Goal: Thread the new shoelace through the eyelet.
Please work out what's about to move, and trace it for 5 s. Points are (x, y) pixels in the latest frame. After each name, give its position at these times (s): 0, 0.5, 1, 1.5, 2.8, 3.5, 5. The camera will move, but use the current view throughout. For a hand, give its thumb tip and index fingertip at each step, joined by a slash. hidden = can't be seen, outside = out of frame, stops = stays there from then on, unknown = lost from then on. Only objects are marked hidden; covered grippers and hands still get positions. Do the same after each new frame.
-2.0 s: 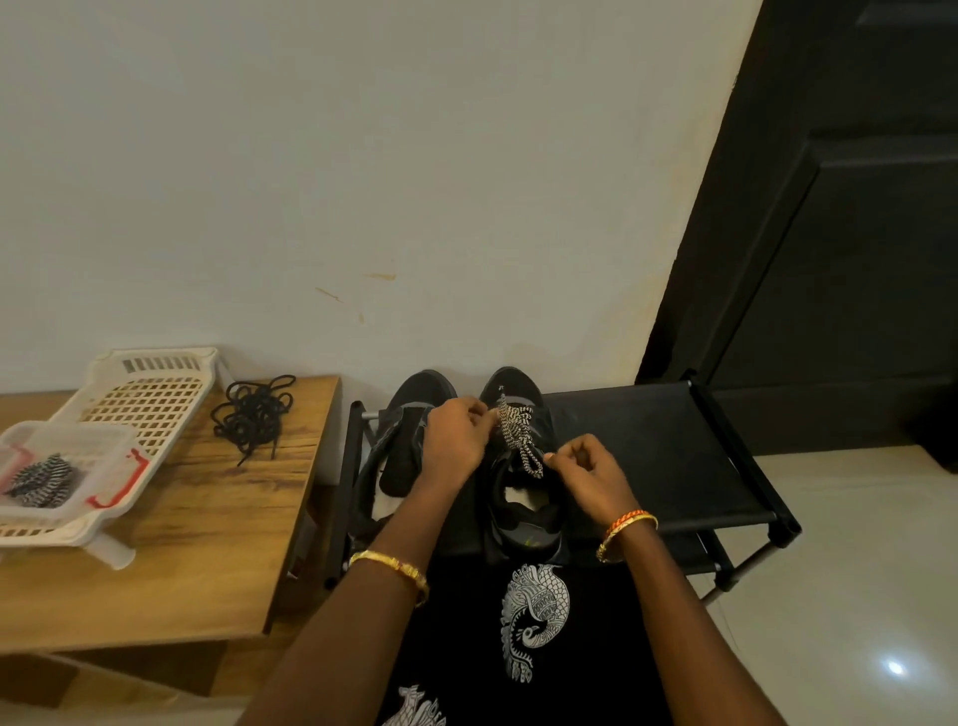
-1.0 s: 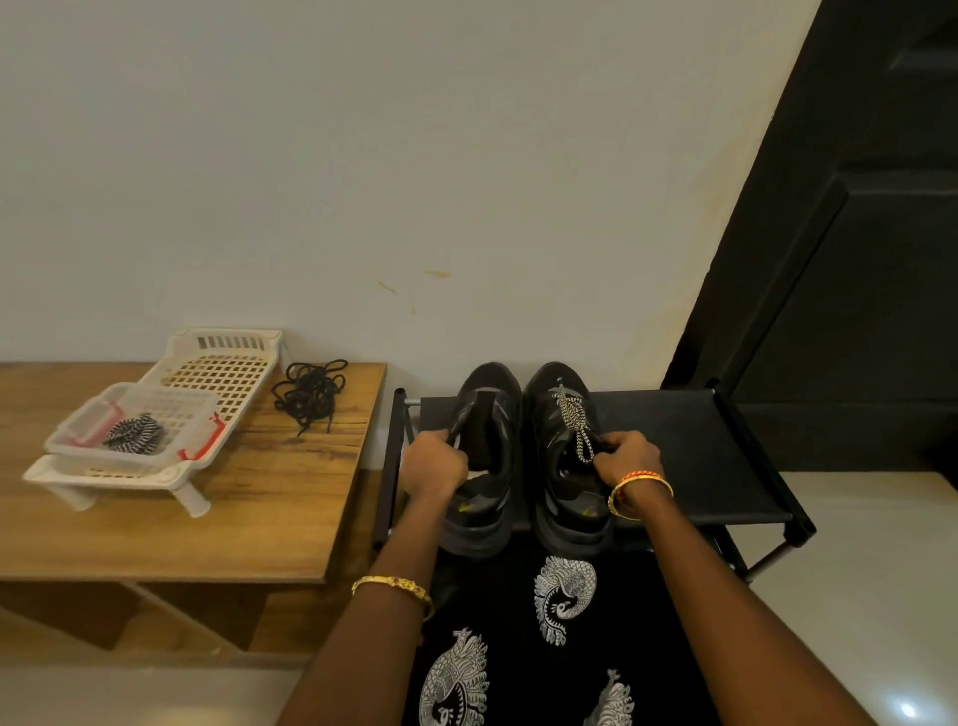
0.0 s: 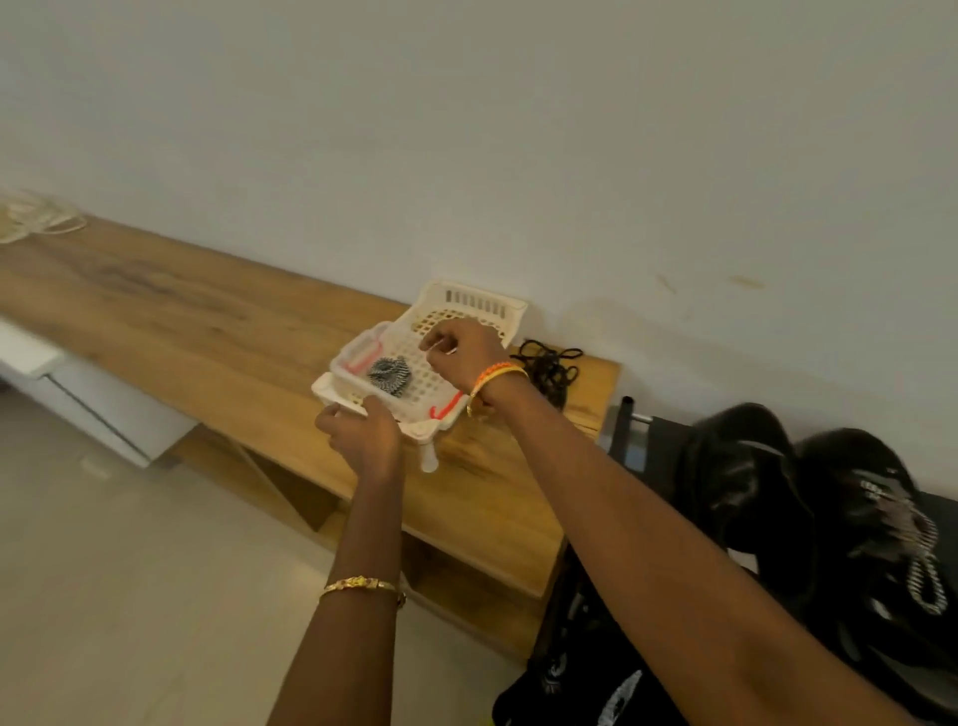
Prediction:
black sneaker, initially unlaced: (748, 509) (748, 509) (748, 509) (748, 509) (748, 509) (748, 509) (741, 528)
black sneaker with tied striped lace: (883, 554) (883, 554) (883, 554) (883, 554) outside outside outside
black-and-white striped shoelace: (389, 374) (381, 372) (505, 329) (832, 505) (849, 537) (820, 521) (799, 516)
left hand: (372, 403)/(343, 407) (365, 399)/(340, 404) (472, 342)/(492, 337) (754, 488)/(760, 494) (852, 454)/(835, 451) (789, 434)/(793, 438) (754, 458)/(755, 453)
right hand: (434, 355)/(419, 352) (393, 379)/(391, 367) (526, 337)/(525, 345) (827, 502)/(825, 514) outside (828, 442)/(820, 436) (797, 455)/(788, 459)

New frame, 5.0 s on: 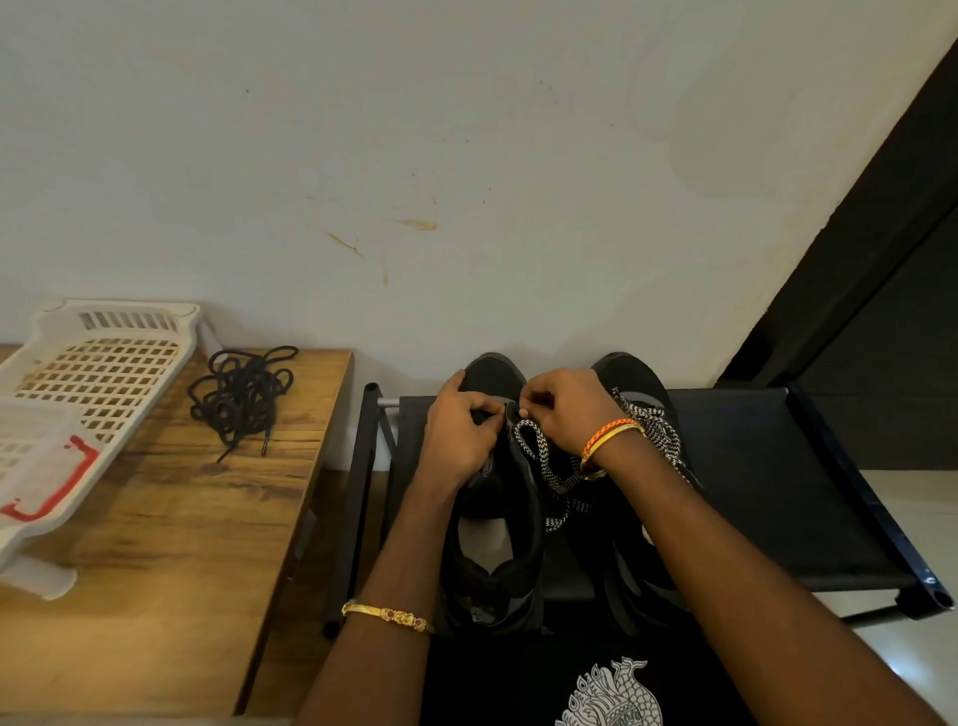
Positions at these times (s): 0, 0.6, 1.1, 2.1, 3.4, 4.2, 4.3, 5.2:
black sneaker with tied striped lace: (647, 486) (647, 486) (668, 507) (756, 523) (752, 505) stops
black-and-white striped shoelace: (542, 461) (544, 456) (547, 457) (547, 460) (531, 420) (491, 415) stops
left hand: (494, 414)/(496, 407) (494, 411)/(497, 413) (489, 402)/(488, 413) (473, 396)/(474, 410) (513, 438)/(462, 361) (474, 414)/(470, 406) stops
right hand: (526, 399)/(522, 405) (576, 401)/(566, 385) (693, 483)/(687, 439) (778, 454)/(774, 418) (529, 283)/(520, 271) (501, 405)/(489, 415) (501, 405)/(489, 414) (494, 410)/(512, 385)

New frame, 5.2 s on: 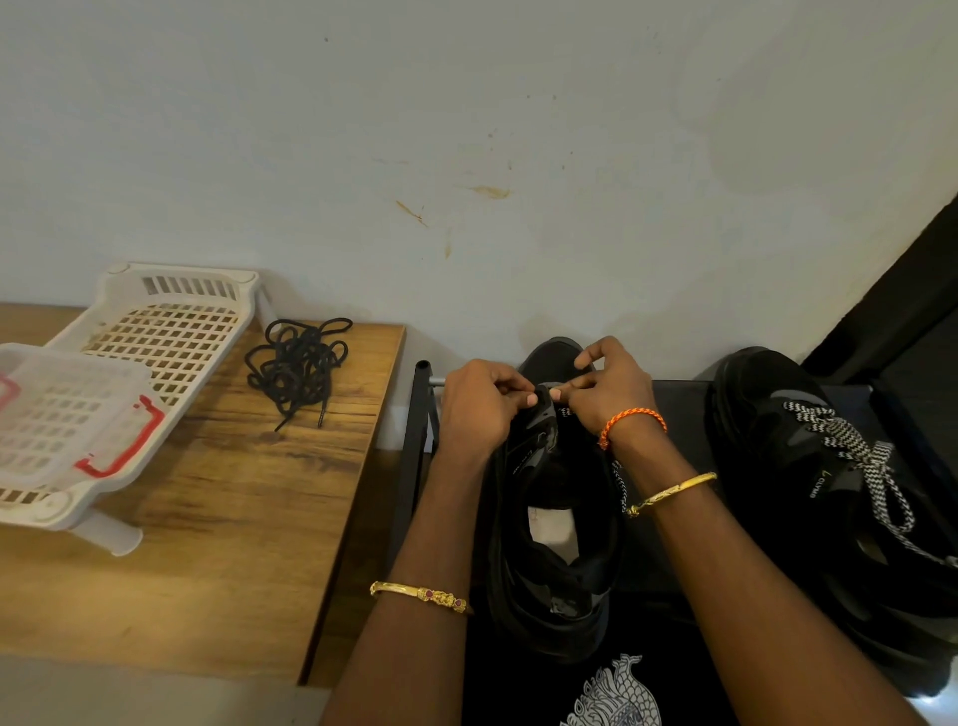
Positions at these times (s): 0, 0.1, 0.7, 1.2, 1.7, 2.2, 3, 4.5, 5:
black sneaker, initially unlaced: (552, 494) (552, 494) (555, 493) (559, 502) (559, 517) (567, 548) (578, 543) (597, 540) (597, 540)
black-and-white striped shoelace: (546, 395) (546, 396) (556, 391) (560, 393) (494, 383) (563, 397) (534, 393) (568, 396) (563, 397)
left hand: (532, 394)/(532, 388) (534, 391)/(535, 387) (531, 392)/(530, 383) (509, 364)/(510, 370) (341, 345)/(345, 347) (531, 379)/(535, 378) (502, 376)/(492, 339) (527, 390)/(528, 388) (534, 382)/(524, 404)
right hand: (556, 393)/(578, 367) (557, 394)/(576, 368) (557, 391)/(567, 364) (566, 423)/(585, 372) (580, 437)/(611, 395) (585, 451)/(594, 408) (588, 445)/(594, 418) (643, 397)/(625, 387) (587, 397)/(595, 398)

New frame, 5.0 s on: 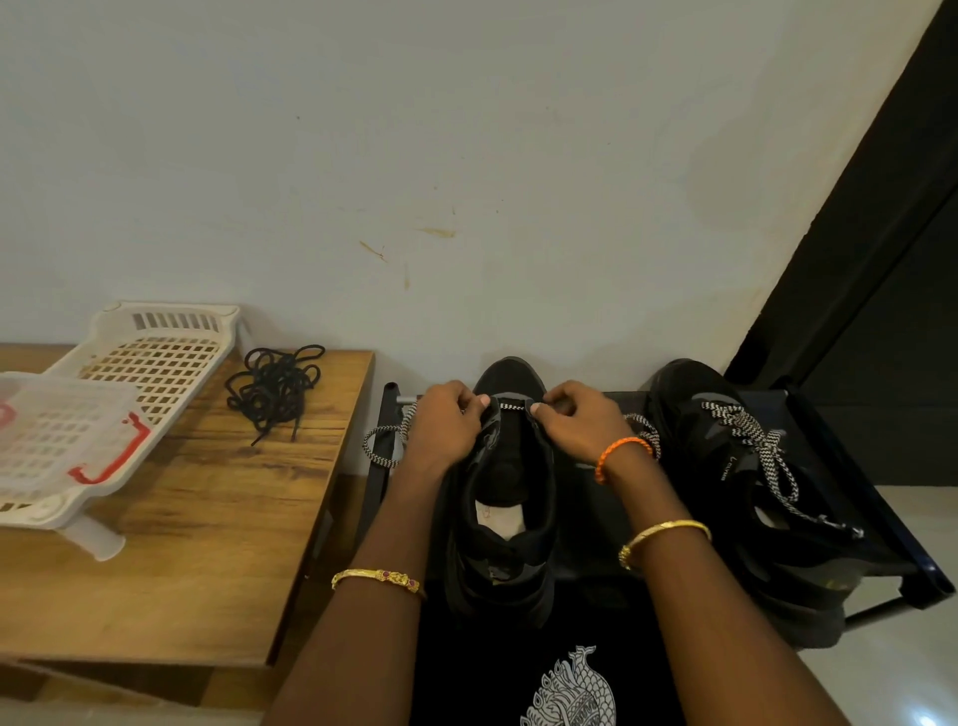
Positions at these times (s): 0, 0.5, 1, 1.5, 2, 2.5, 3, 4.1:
black-and-white striped shoelace: (510, 406) (502, 405) (510, 403) (478, 333) (489, 218) (511, 161) (514, 166) (505, 405)
left hand: (485, 394)/(477, 414) (462, 386)/(460, 416) (446, 339)/(465, 347) (450, 144)/(500, 143) outside outside outside (462, 405)/(466, 408)
right hand: (530, 404)/(539, 405) (535, 401)/(541, 412) (569, 329)/(560, 338) (600, 153)/(560, 153) outside outside outside (539, 406)/(537, 409)

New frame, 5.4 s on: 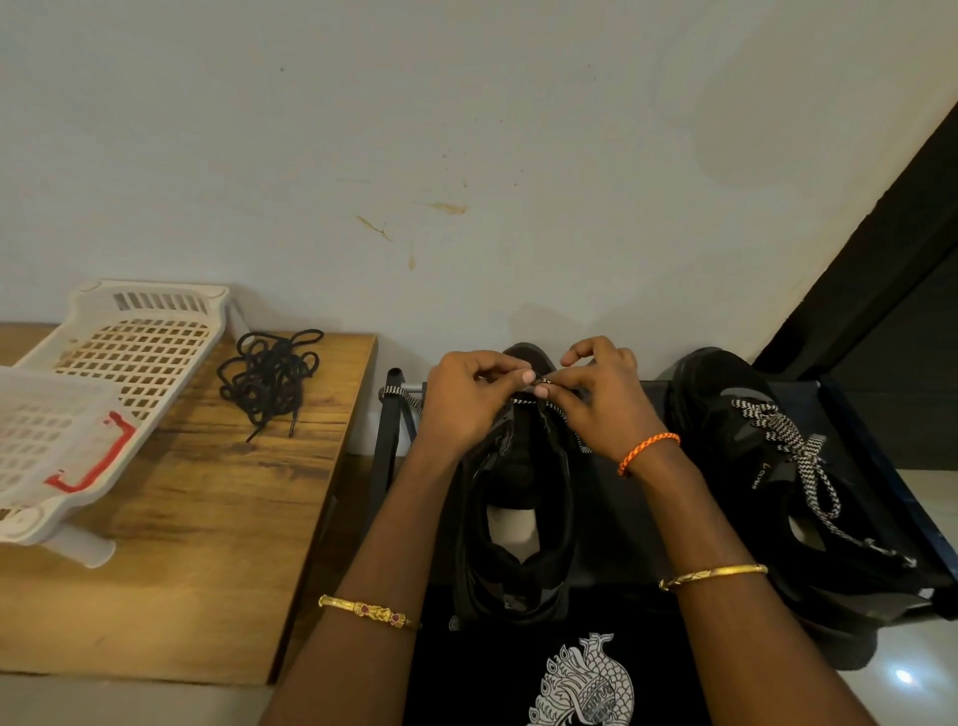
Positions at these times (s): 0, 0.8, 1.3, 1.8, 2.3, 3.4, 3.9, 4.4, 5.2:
black-and-white striped shoelace: (528, 400) (516, 400) (509, 399) (506, 401) (520, 402) (504, 399) (506, 399) (482, 395) (520, 404)
left hand: (530, 372)/(528, 358) (499, 404)/(502, 401) (493, 409)/(495, 403) (493, 404)/(496, 402) (521, 419)/(504, 428) (488, 397)/(499, 402) (493, 397)/(493, 401) (402, 361)/(407, 365) (489, 395)/(494, 387)
right hand: (540, 386)/(536, 382) (529, 395)/(526, 399) (518, 404)/(510, 411) (508, 415)/(505, 413) (538, 384)/(531, 379) (511, 400)/(509, 409) (504, 407)/(504, 410) (541, 445)/(562, 399) (536, 436)/(552, 408)

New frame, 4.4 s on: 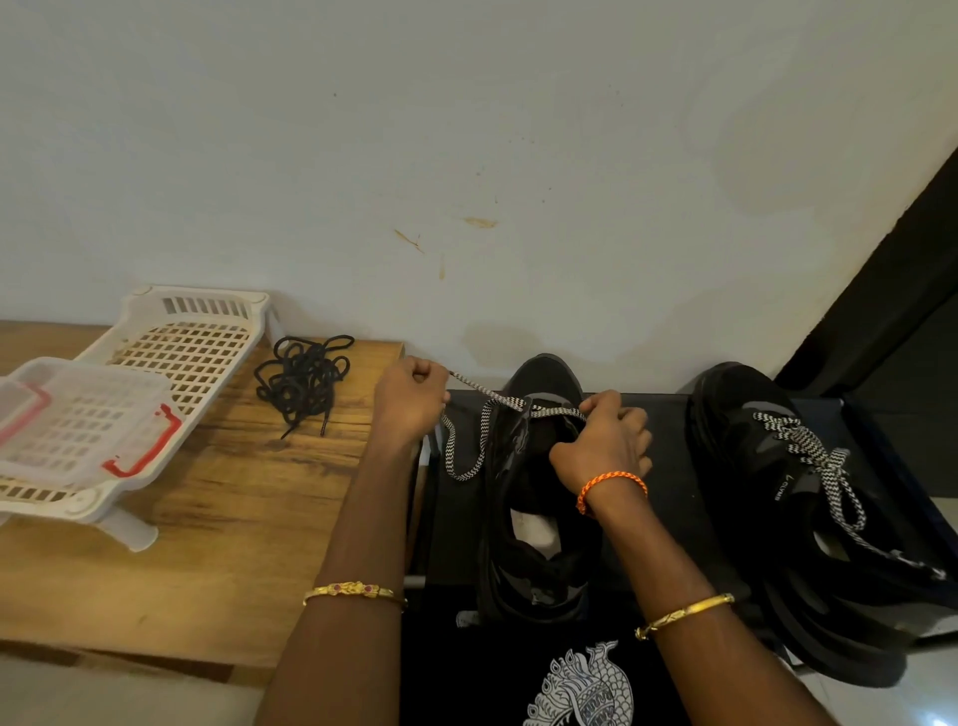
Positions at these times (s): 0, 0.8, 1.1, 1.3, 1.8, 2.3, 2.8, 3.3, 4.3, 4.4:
black-and-white striped shoelace: (506, 401) (543, 411) (507, 404) (498, 403) (530, 409) (503, 407) (537, 412) (533, 412) (515, 410) (512, 420)
left hand: (431, 366)/(435, 370) (513, 401)/(517, 394) (422, 384)/(421, 374) (405, 385)/(404, 369) (515, 407)/(515, 405) (429, 397)/(425, 396) (522, 392)/(510, 397) (513, 407)/(506, 420) (483, 317)/(484, 307) (533, 347)/(543, 352)
right hand: (563, 451)/(584, 407) (558, 442)/(574, 416) (569, 447)/(577, 421) (565, 446)/(575, 421) (562, 442)/(576, 416) (567, 442)/(577, 420) (566, 443)/(577, 421) (568, 443)/(577, 422) (562, 398)/(563, 353) (543, 403)/(536, 331)

